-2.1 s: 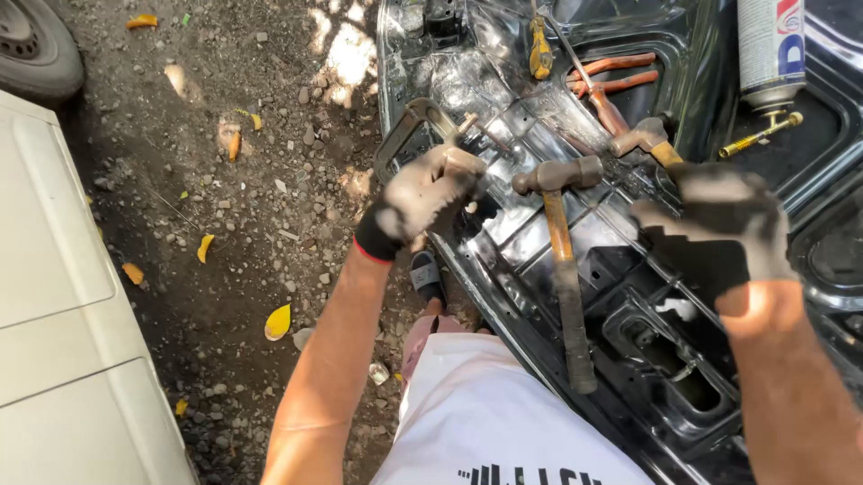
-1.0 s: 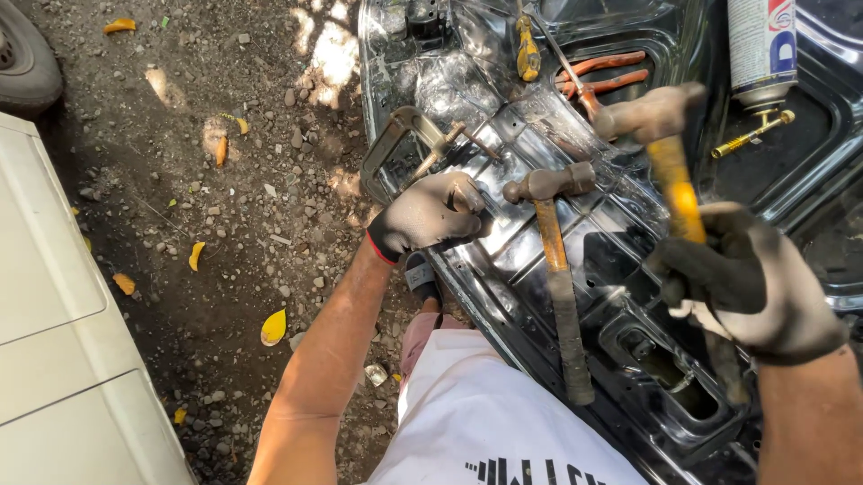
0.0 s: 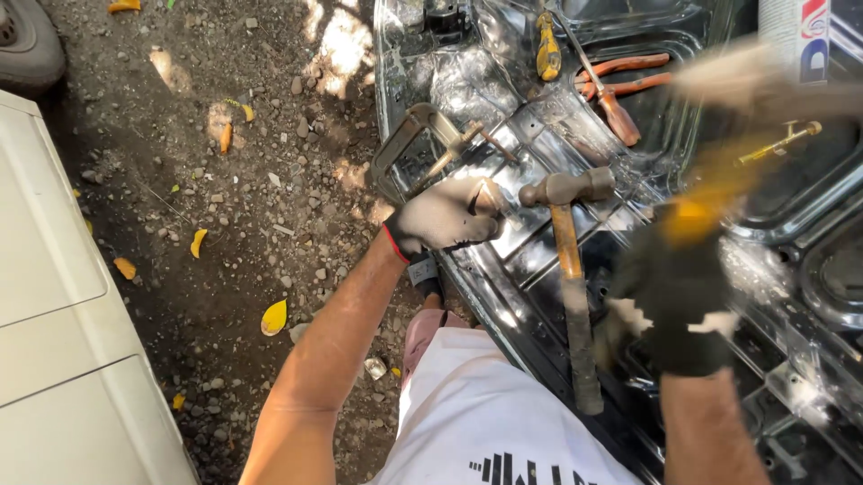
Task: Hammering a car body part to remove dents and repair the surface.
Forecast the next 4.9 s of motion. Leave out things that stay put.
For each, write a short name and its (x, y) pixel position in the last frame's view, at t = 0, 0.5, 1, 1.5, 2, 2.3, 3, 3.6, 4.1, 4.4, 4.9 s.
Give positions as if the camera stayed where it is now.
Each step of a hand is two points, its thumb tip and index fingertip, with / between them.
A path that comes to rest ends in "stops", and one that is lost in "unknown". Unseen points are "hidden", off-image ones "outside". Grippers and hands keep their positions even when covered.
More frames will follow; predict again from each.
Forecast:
yellow-handled ball-peen hammer: (694, 216) (605, 234) (578, 251) (706, 216) (601, 234) (569, 250) (563, 246) (599, 266) (687, 251) (579, 272) (633, 287)
metal dolly block: (487, 197) (480, 182) (484, 193) (482, 193) (476, 172) (475, 182) (481, 193) (492, 214) (491, 222) (488, 216) (514, 248)
left hand: (491, 230)/(491, 227) (489, 215)/(493, 196) (495, 225)/(503, 211) (490, 224)/(497, 214) (486, 206)/(486, 187) (485, 215)/(488, 202) (489, 220)/(497, 199) (502, 240)/(511, 218) (500, 249)/(501, 224) (488, 254)/(517, 227) (523, 275)/(517, 253)
right hand: (613, 260)/(611, 245) (597, 255)/(594, 239) (580, 275)/(575, 255) (682, 243)/(661, 238) (589, 252)/(584, 247) (566, 272)/(557, 270) (564, 265)/(564, 251) (591, 297)/(583, 276) (631, 275)/(620, 262) (572, 304)/(561, 285) (628, 323)/(620, 302)

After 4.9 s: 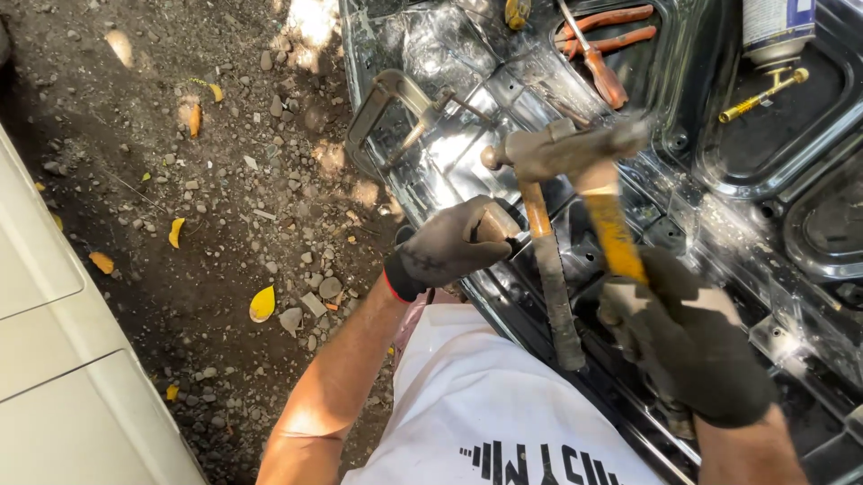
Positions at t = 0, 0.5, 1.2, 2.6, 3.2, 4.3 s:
yellow-handled ball-peen hammer: (620, 256) (623, 270) (628, 287) (594, 276) (586, 279) (576, 253)
metal dolly block: (498, 222) (506, 229) (508, 236) (491, 220) (500, 231) (397, 123)
left hand: (508, 250)/(502, 228) (513, 257)/(509, 238) (511, 262)/(520, 235) (501, 250)/(497, 228) (503, 250)/(500, 237) (429, 165)/(417, 160)
right hand: (616, 293)/(607, 272) (619, 303)/(606, 300) (612, 313)/(614, 299) (595, 310)/(585, 309) (583, 309)/(572, 297) (566, 281)/(561, 266)

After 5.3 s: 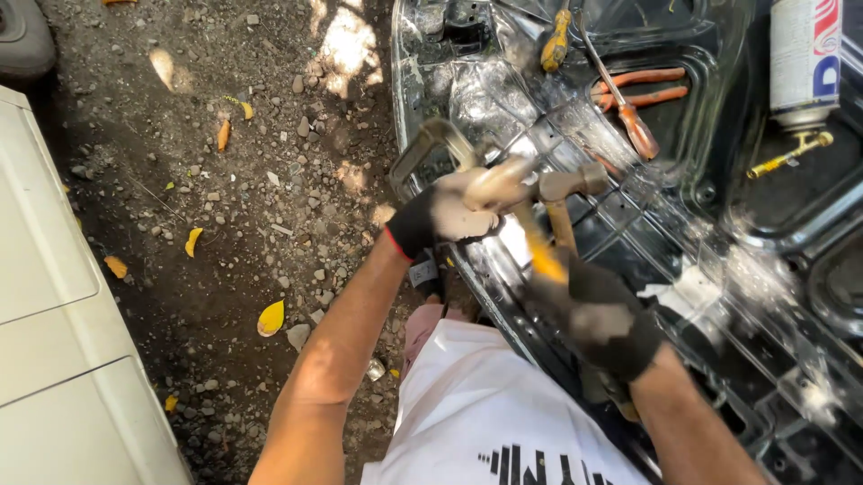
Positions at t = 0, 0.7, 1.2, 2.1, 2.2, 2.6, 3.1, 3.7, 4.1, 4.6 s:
yellow-handled ball-peen hammer: (546, 261) (737, 261) (594, 254) (763, 293) (763, 287) (624, 273) (763, 273) (667, 268) (675, 250) (634, 196)
metal dolly block: (483, 193) (474, 199) (479, 193) (478, 198) (477, 197) (477, 201) (482, 203) (386, 146) (378, 177) (362, 203)
metal C-clamp: (433, 148) (433, 148) (433, 148) (433, 148) (433, 148) (433, 148) (433, 148) (433, 148) (433, 148) (417, 178)
left hand: (496, 221)/(501, 200) (483, 233)/(493, 217) (484, 229)/(490, 210) (486, 234)/(493, 210) (486, 232)/(492, 208) (486, 233)/(494, 210) (486, 234)/(492, 212) (416, 175)/(406, 151) (397, 195)/(396, 164) (381, 221)/(373, 210)
right hand: (546, 291)/(545, 280) (683, 284)/(666, 261) (585, 275)/(575, 270) (718, 335)/(709, 279) (717, 333)/(709, 277) (617, 309)/(602, 277) (623, 319)/(629, 270) (654, 298)/(668, 265) (664, 272)/(687, 270) (434, 180)/(442, 176)

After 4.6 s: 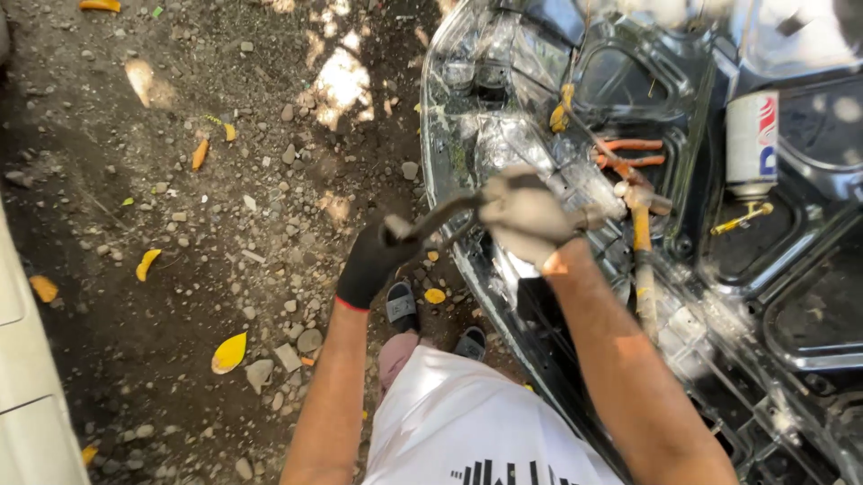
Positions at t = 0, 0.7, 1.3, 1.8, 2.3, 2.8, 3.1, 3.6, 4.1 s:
ball-peen hammer with taped wooden handle: (589, 218) (589, 218) (589, 218) (589, 218) (642, 173) (612, 226) (660, 219) (669, 216) (701, 195)
metal dolly block: (396, 229) (394, 256) (436, 240) (435, 233) (444, 176) (501, 198) stops
metal C-clamp: (458, 210) (690, 204) (736, 271) (693, 216) stops
left hand: (414, 248)/(405, 236) (407, 265)/(413, 259) (455, 253)/(453, 249) (454, 247)/(453, 236) (471, 192)/(462, 192) (514, 216)/(505, 203) (503, 229)/(489, 222) (500, 216)/(513, 206) (502, 216)/(515, 209)
right hand: (481, 213)/(489, 211) (732, 261)/(724, 256) (748, 323)/(734, 327) (730, 276)/(728, 294) (563, 265)/(594, 221) (562, 288)/(586, 255) (620, 263)/(620, 239) (641, 254)/(647, 248) (666, 225)/(685, 225)

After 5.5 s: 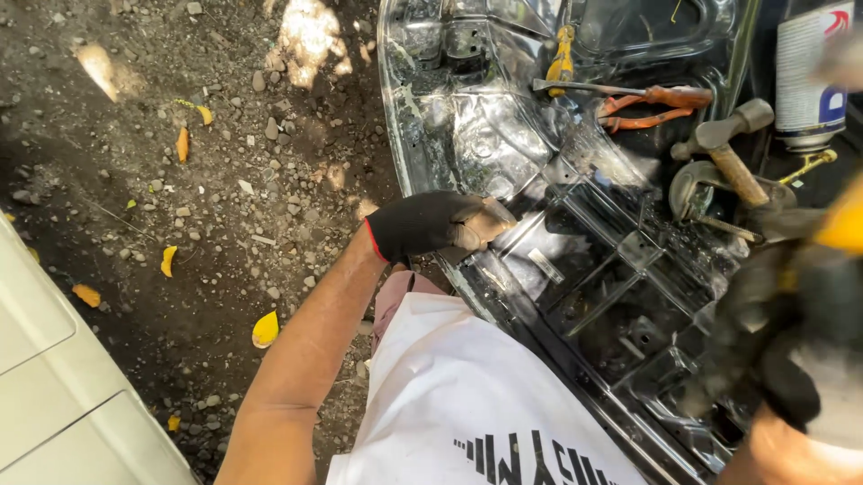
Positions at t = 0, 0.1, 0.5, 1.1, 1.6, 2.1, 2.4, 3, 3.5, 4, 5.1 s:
yellow-handled ball-peen hammer: (839, 232) (801, 236) (629, 254) (593, 275) (580, 277) (582, 271) (575, 273) (607, 239) (597, 236) (617, 248) (654, 234)
metal dolly block: (487, 220) (488, 223) (479, 207) (492, 227) (481, 230) (470, 178) (476, 188) (482, 192) (479, 193) (485, 205) (470, 160)
left hand: (481, 245)/(485, 229) (483, 245)/(486, 237) (474, 239)/(490, 220) (483, 248)/(493, 234) (481, 244)/(492, 224) (473, 211)/(455, 191) (470, 221)/(475, 201) (464, 226)/(487, 190) (458, 227)/(484, 190) (475, 234)/(496, 195) (470, 193)/(471, 185)
right hand: (696, 279)/(681, 263) (647, 289)/(637, 269) (611, 267)/(601, 265) (587, 297)/(574, 286) (574, 307)/(570, 300) (571, 289)/(565, 287) (560, 293)/(555, 295) (583, 265)/(576, 266) (571, 266)/(564, 270) (601, 267)/(589, 269) (626, 243)/(622, 244)

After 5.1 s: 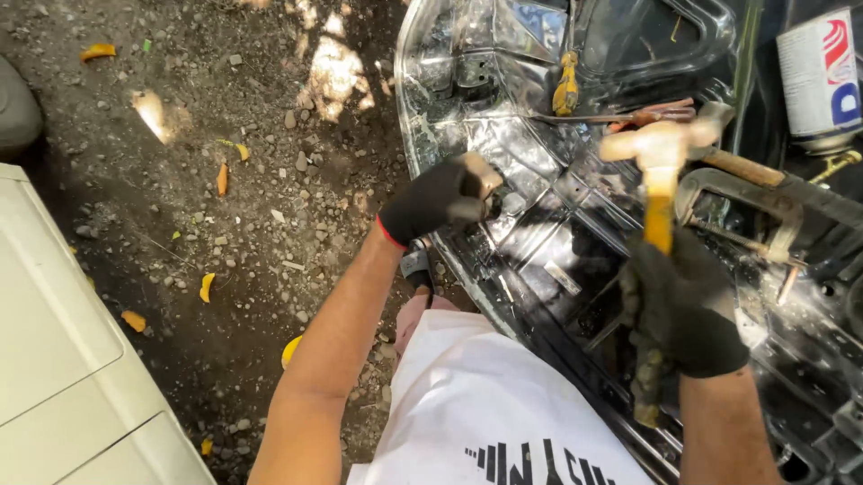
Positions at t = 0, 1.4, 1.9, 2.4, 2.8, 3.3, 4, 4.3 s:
yellow-handled ball-peen hammer: (658, 232) (555, 247) (601, 228) (680, 227) (542, 255) (549, 248) (490, 259) (481, 255)
metal dolly block: (480, 174) (482, 196) (473, 181) (477, 192) (480, 198) (369, 208) (431, 237) hidden
left hand: (482, 205)/(483, 198) (478, 231)/(489, 211) (470, 219)/(476, 194) (471, 224)/(487, 186) (477, 226)/(495, 198) (384, 208)/(387, 195) (447, 241)/(445, 216) (447, 243)/(444, 211)
right hand: (634, 244)/(632, 247) (542, 275)/(551, 287) (584, 247)/(576, 249) (666, 258)/(648, 237) (536, 283)/(529, 262) (541, 276)/(537, 268) (488, 286)/(487, 276) (478, 276)/(485, 263)

